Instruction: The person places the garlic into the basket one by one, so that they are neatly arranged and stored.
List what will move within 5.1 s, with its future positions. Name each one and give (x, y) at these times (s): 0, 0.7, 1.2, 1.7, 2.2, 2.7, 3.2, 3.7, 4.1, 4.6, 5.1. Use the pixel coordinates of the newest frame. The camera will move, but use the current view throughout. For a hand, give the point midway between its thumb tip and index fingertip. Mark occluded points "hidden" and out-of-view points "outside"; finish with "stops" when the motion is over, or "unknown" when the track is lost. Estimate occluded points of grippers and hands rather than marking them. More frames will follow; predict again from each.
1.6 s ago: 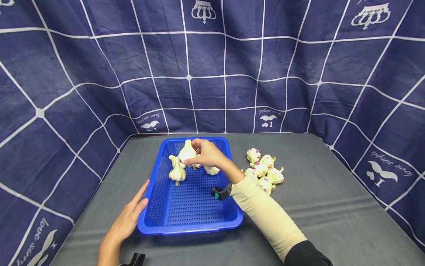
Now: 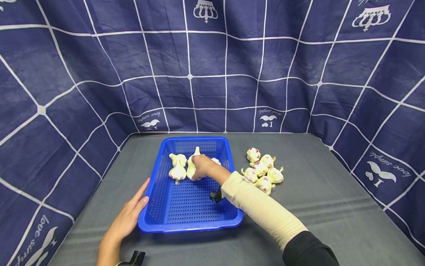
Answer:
white garlic bulb: (264, 185) (264, 185) (264, 185) (264, 185) (264, 185) (264, 185) (264, 185) (264, 185) (266, 184) (272, 185) (274, 188)
right hand: (189, 174) (187, 167) (189, 156) (202, 150) (218, 155) (238, 163) (250, 172) (259, 179) (263, 182) (272, 186) (272, 191)

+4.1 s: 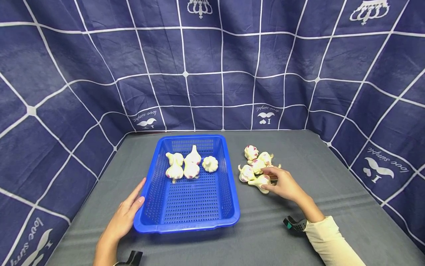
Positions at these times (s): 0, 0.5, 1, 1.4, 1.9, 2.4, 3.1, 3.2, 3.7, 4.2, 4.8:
white garlic bulb: (263, 183) (269, 184) (271, 187) (269, 186) (263, 178) (255, 168) (237, 160) (232, 160) (211, 164) (195, 162) (199, 173)
right hand: (260, 181) (270, 184) (270, 190) (268, 188) (263, 180) (256, 170) (235, 162) (231, 162) (209, 166) (194, 166) (198, 176)

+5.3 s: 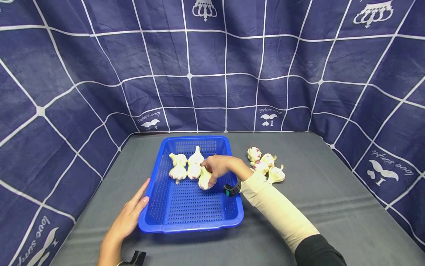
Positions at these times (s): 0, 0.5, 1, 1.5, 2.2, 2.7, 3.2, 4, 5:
white garlic bulb: (206, 180) (209, 174) stops
right hand: (202, 179) (205, 175) (209, 173) (206, 171) (205, 165) (216, 163) (232, 161) (247, 171) (246, 176)

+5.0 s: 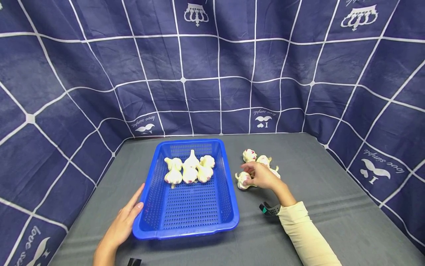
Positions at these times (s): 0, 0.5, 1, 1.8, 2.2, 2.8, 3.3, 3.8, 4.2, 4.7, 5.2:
white garlic bulb: (244, 180) (242, 182) (243, 184) (244, 170) (243, 168) (233, 166) (221, 168) (212, 171) (208, 169) (199, 167) (190, 171)
right hand: (241, 177) (239, 183) (239, 187) (239, 171) (238, 170) (228, 169) (215, 173) (208, 176) (203, 173) (197, 171) (185, 176)

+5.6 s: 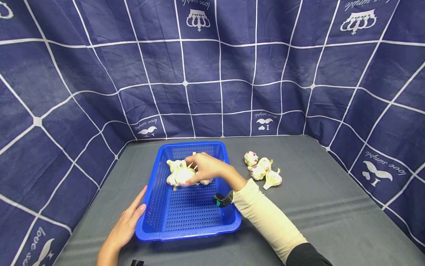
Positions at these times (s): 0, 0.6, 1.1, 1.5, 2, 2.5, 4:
white garlic bulb: (185, 175) (174, 178) (172, 187) (170, 192) (170, 195) (171, 191) (173, 191)
right hand: (181, 181) (172, 181) (172, 190) (166, 194) (168, 196) (165, 186) (192, 161)

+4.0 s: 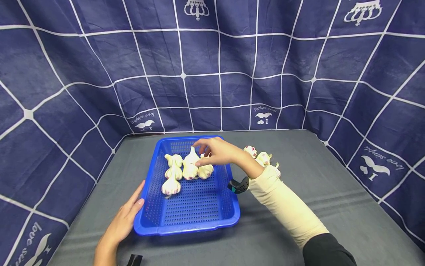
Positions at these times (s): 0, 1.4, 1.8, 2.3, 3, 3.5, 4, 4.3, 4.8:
right hand: (190, 157) (248, 166) (261, 166) (266, 163) (271, 167) (276, 170) (280, 172) (277, 169) (270, 166)

